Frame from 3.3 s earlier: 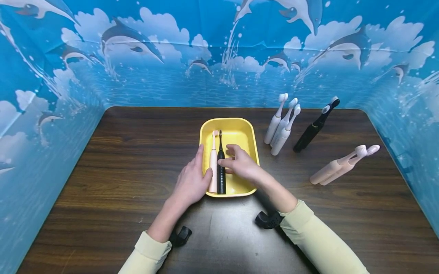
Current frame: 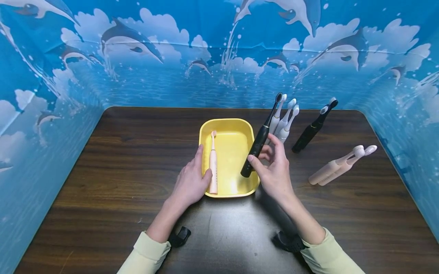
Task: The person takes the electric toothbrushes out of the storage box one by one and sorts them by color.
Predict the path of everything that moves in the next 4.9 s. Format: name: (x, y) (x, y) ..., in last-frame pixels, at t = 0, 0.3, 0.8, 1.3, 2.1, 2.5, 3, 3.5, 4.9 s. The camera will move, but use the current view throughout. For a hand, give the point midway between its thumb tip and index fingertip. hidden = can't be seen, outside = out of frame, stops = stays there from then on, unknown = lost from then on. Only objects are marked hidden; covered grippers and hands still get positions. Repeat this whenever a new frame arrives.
black electric toothbrush: (261, 138) (264, 135) (270, 133) (281, 135) (299, 139) (301, 140) (304, 138) stops
right hand: (253, 146) (256, 143) (262, 142) (272, 144) (288, 146) (290, 147) (294, 145) (296, 144) (300, 141)

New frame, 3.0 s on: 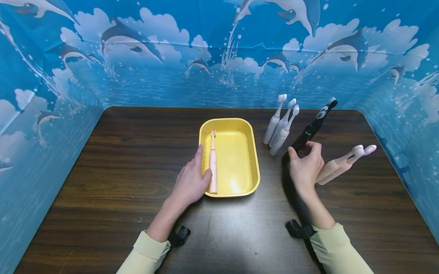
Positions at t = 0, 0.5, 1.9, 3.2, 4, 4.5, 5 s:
pink electric toothbrush: (213, 164) (213, 164) (213, 164) (213, 164) (211, 162) (222, 144) (274, 132)
right hand: (294, 145) (296, 143) (300, 141) (215, 147) (205, 166) (216, 148) (260, 141)

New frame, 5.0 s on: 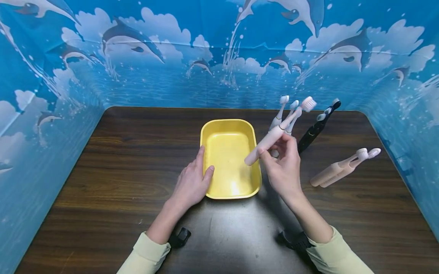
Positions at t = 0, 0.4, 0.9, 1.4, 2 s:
pink electric toothbrush: (276, 134) (310, 159) (327, 181) (352, 183) hidden
right hand: (262, 142) (294, 162) (316, 183) (341, 184) unknown

